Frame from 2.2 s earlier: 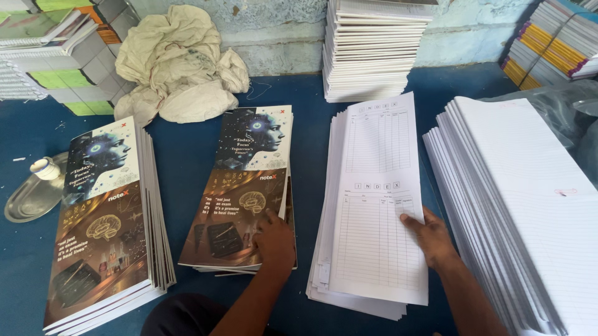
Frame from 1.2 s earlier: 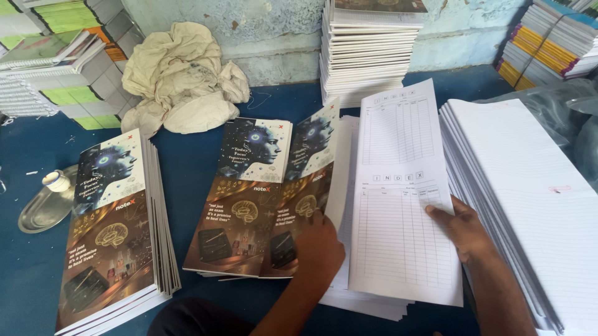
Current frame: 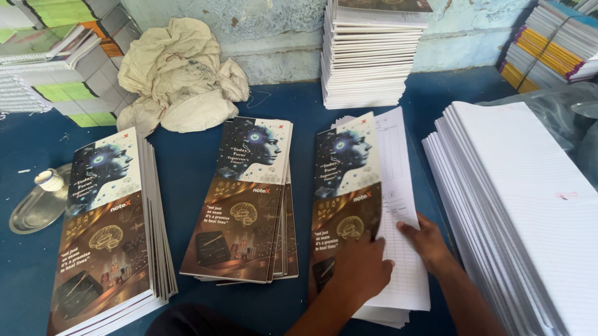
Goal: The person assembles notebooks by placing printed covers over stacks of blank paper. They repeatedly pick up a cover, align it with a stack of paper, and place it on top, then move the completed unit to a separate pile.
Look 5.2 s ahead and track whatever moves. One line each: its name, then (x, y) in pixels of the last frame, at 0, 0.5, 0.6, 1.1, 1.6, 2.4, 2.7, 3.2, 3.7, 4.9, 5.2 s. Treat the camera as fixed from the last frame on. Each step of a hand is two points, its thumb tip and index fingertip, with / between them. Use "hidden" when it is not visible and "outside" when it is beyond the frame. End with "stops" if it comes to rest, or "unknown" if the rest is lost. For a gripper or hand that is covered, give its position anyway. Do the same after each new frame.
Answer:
printed noteX notebook cover: (346, 205) (353, 210) (353, 210) (352, 209) (359, 198) (361, 196) (362, 196) (369, 193) (369, 193) (358, 214) (356, 219)
paper bundle with index page: (396, 205) (398, 202) (399, 202) (399, 198) (405, 195) hidden hidden hidden hidden hidden hidden
left hand: (392, 265)/(380, 247) (364, 226)/(368, 227) (327, 211)/(322, 203) (306, 200)/(314, 199) (311, 193)/(319, 191) (312, 187)/(323, 185) (313, 186)/(324, 185) (319, 184)/(332, 184) (322, 185)/(331, 182) (324, 208)/(327, 210) (324, 212)/(328, 213)
right hand: (397, 222)/(400, 213) (396, 225)/(398, 215) (395, 223)/(396, 214) (395, 221)/(394, 210) (395, 222)/(390, 208) (399, 223)/(394, 209) (399, 219)/(393, 209) (406, 228)/(402, 222) (406, 234)/(404, 222) (399, 216)/(388, 213) (383, 225)/(388, 232)

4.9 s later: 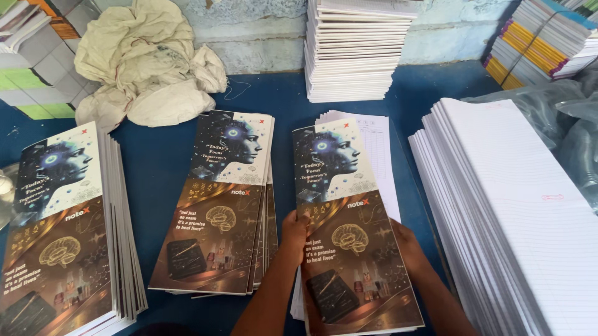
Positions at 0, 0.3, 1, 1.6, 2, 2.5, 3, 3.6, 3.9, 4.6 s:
printed noteX notebook cover: (346, 219) (343, 224) (343, 223) (339, 226) (342, 225) (330, 206) (259, 177) (151, 168) (103, 173) (43, 208)
left hand: (309, 213)/(312, 215) (309, 217)/(313, 217) (306, 222)/(309, 229) (318, 263)/(314, 250) (320, 265)/(313, 248) (304, 247)/(300, 228) (227, 223)/(225, 209) (121, 221)/(117, 202) (74, 228)/(71, 211) (8, 266)/(5, 248)
right hand: (388, 223)/(376, 218) (371, 232)/(376, 238) (372, 239)/(374, 228) (363, 245)/(364, 248) (364, 262)/(368, 254) (354, 244)/(357, 235) (280, 213)/(286, 206) (169, 204)/(179, 194) (118, 206)/(129, 194) (67, 235)/(79, 224)

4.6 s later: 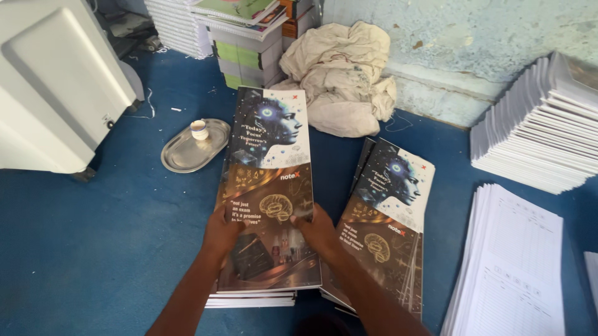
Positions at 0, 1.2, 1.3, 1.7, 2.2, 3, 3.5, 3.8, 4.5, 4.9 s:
printed noteX notebook cover: (271, 184) (257, 199) (256, 200) (257, 203) (257, 203) (265, 203) stops
left hand: (246, 222)/(243, 205) (231, 235)/(220, 218) (231, 234)/(221, 222) (230, 234)/(225, 228) (232, 238)/(213, 224) (365, 216)/(366, 197) (445, 276)/(450, 262) (481, 310)/(487, 298) outside outside
right hand: (292, 217)/(297, 210) (275, 232)/(294, 228) (274, 234)/(294, 231) (271, 236)/(293, 230) (276, 233)/(294, 230) (428, 236)/(431, 224) (505, 285)/(510, 270) (543, 323)/(550, 306) outside outside

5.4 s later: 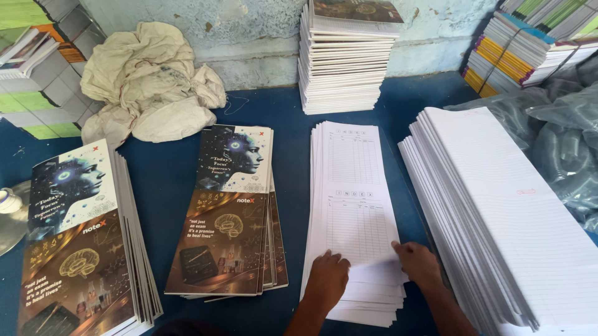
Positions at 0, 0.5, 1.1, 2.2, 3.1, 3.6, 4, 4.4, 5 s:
folded white index sheet: (359, 203) (359, 200) (355, 204) (331, 205) (334, 215) (336, 221) (336, 223) (343, 217) (343, 217)
folded bundle of ruled paper: (505, 201) (505, 201) (505, 201) (505, 201) (505, 201) (505, 201) (505, 201) (505, 201) (518, 203)
left hand: (346, 272)/(347, 266) (346, 265)/(339, 265) (324, 246)/(320, 247) (256, 239)/(251, 241) (266, 261)/(265, 263) (265, 265)/(254, 261) (278, 247)/(273, 251) (316, 234)/(304, 238) (368, 227)/(362, 233)
right hand: (393, 244)/(402, 255) (396, 231)/(390, 252) (394, 251)/(395, 253) (394, 255)/(398, 266) (409, 253)/(412, 269) (407, 261)/(416, 264) (410, 247)/(420, 241) (440, 214)/(446, 204) (488, 228)/(503, 216)

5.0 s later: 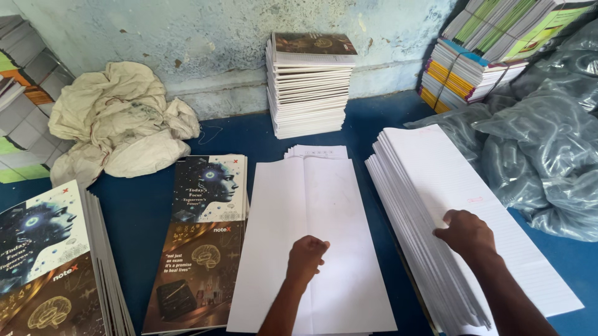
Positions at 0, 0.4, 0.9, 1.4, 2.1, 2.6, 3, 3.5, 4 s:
folded white index sheet: (308, 241) (308, 241) (308, 241) (308, 241) (308, 241) (308, 241) (308, 241) (308, 241) (286, 239)
folded bundle of ruled paper: (460, 209) (453, 209) (447, 206) (442, 207) (436, 210) (422, 211) (420, 209) (376, 207) (342, 225)
left hand: (329, 244)/(324, 250) (349, 244)/(346, 248) (414, 244)/(416, 257) (418, 258)/(418, 259) (409, 256)/(410, 257) (387, 251)/(387, 251) (383, 254)/(382, 254) (335, 253)/(334, 250) (246, 278)/(225, 264)
right hand: (435, 234)/(447, 222) (430, 227)/(440, 220) (404, 212)/(419, 215) (406, 209)/(420, 222) (441, 227)/(472, 221) (446, 217)/(451, 229) (444, 214)/(448, 203) (398, 214)/(400, 198) (363, 234)/(365, 227)

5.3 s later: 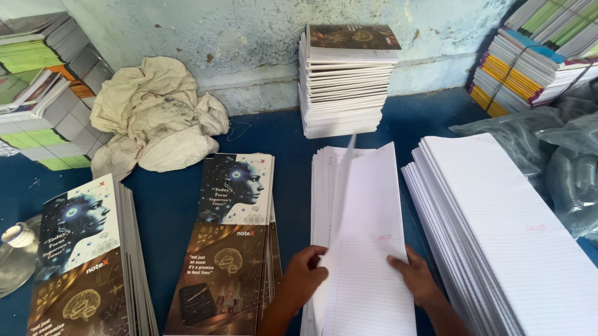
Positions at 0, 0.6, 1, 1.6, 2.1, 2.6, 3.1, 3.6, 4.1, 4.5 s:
folded white index sheet: (338, 238) (348, 240) (346, 240) (345, 236) (347, 233) stops
folded bundle of ruled paper: (372, 241) (385, 238) (387, 237) (386, 234) (388, 230) (385, 230) (390, 228) stops
left hand: (327, 272)/(331, 256) (316, 257)/(302, 252) (308, 248)/(311, 247) (308, 233)/(316, 237) (313, 231)/(321, 230) (312, 224)/(320, 230) (316, 226)/(324, 229) (314, 225)/(323, 229) (320, 224)/(326, 230) (331, 229)/(333, 230)
right hand: (390, 259)/(393, 247) (386, 260)/(389, 250) (385, 257)/(387, 246) (381, 254)/(384, 248) (385, 252)/(383, 245) (382, 253)/(381, 245) (382, 254)/(381, 246) (382, 253)/(380, 246) stops

